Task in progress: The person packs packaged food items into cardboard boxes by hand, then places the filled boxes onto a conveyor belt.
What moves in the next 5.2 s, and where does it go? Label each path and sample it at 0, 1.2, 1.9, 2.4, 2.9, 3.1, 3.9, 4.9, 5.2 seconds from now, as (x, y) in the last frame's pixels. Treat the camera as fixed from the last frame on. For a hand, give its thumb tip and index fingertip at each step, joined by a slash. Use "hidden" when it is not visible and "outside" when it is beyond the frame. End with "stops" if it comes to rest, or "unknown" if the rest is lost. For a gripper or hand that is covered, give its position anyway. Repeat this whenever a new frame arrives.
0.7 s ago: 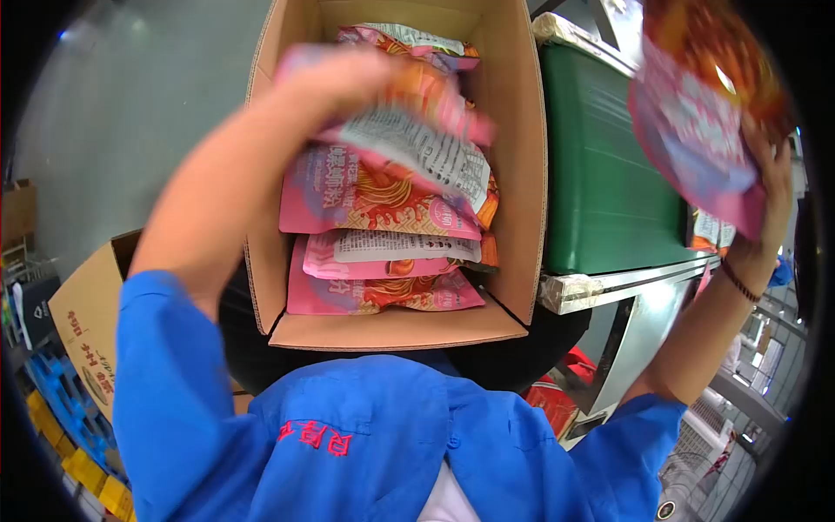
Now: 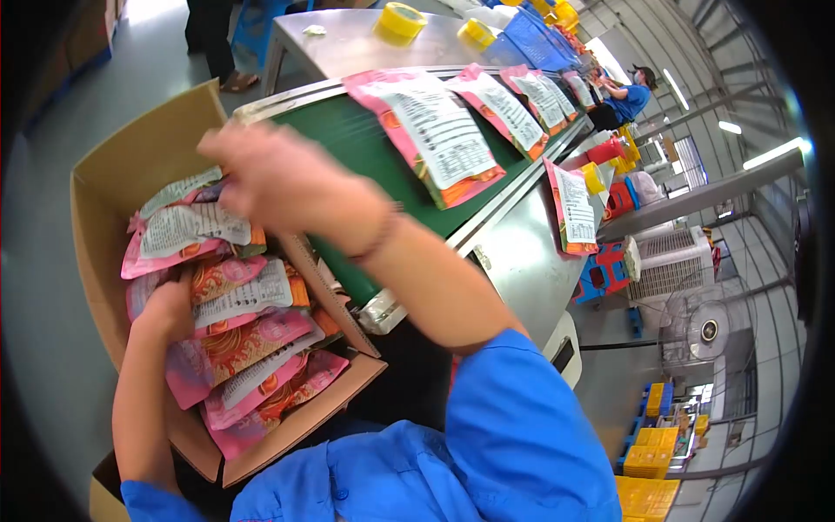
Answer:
pink snack pouch: (428, 133) (428, 133) (428, 133) (428, 133) (428, 133) (428, 133) (428, 133) (591, 219) (559, 249)
pink snack pouch: (202, 283) (430, 39) (445, 93) (461, 105) (52, 301) (178, 289) (198, 297) stops
pink snack pouch: hidden (170, 154) (150, 194) (174, 180) stops
left hand: (180, 314)/(188, 270) (141, 192)/(142, 170) (157, 236)/(169, 209) (158, 224)/(154, 204) (92, 343)/(73, 330) (92, 343)/(74, 336) (95, 326)/(76, 314) (81, 320)/(67, 310) (82, 331)/(62, 328)
right hand: (245, 197)/(226, 155) (453, 74)/(451, 56) (176, 186)/(169, 146) (448, 139)/(467, 92) (167, 304)/(65, 275) (209, 344)/(163, 317) (345, 281)/(347, 194) (579, 274)/(607, 242) (577, 269)/(597, 258)

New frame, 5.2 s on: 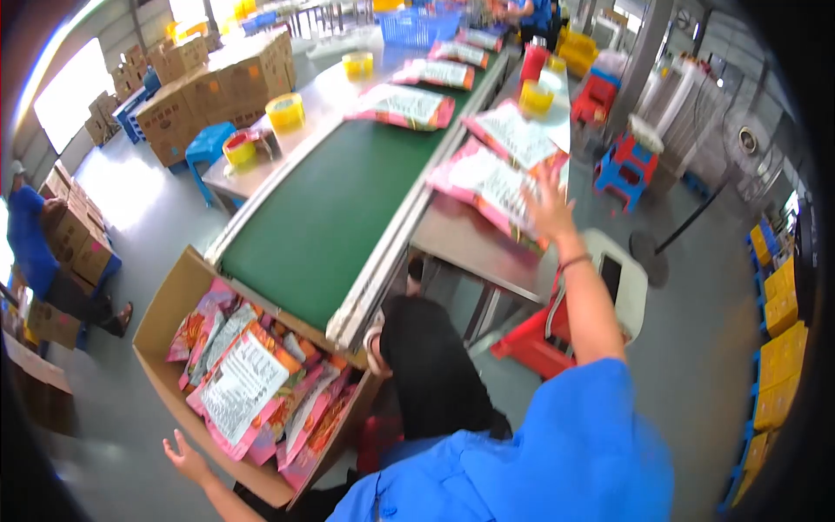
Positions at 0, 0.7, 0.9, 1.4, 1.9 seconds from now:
pink snack pouch: (402, 107) (402, 107) (402, 107) (334, 179) (302, 209)
left hand: (174, 434)/(162, 439) (169, 451)/(163, 455) (167, 450)/(162, 451) (167, 465)/(165, 470) (189, 480)/(182, 485)
right hand: (519, 193)/(541, 168) (516, 216)/(541, 187) (478, 185)/(509, 149) (347, 227)/(372, 163) (312, 228)/(318, 179)

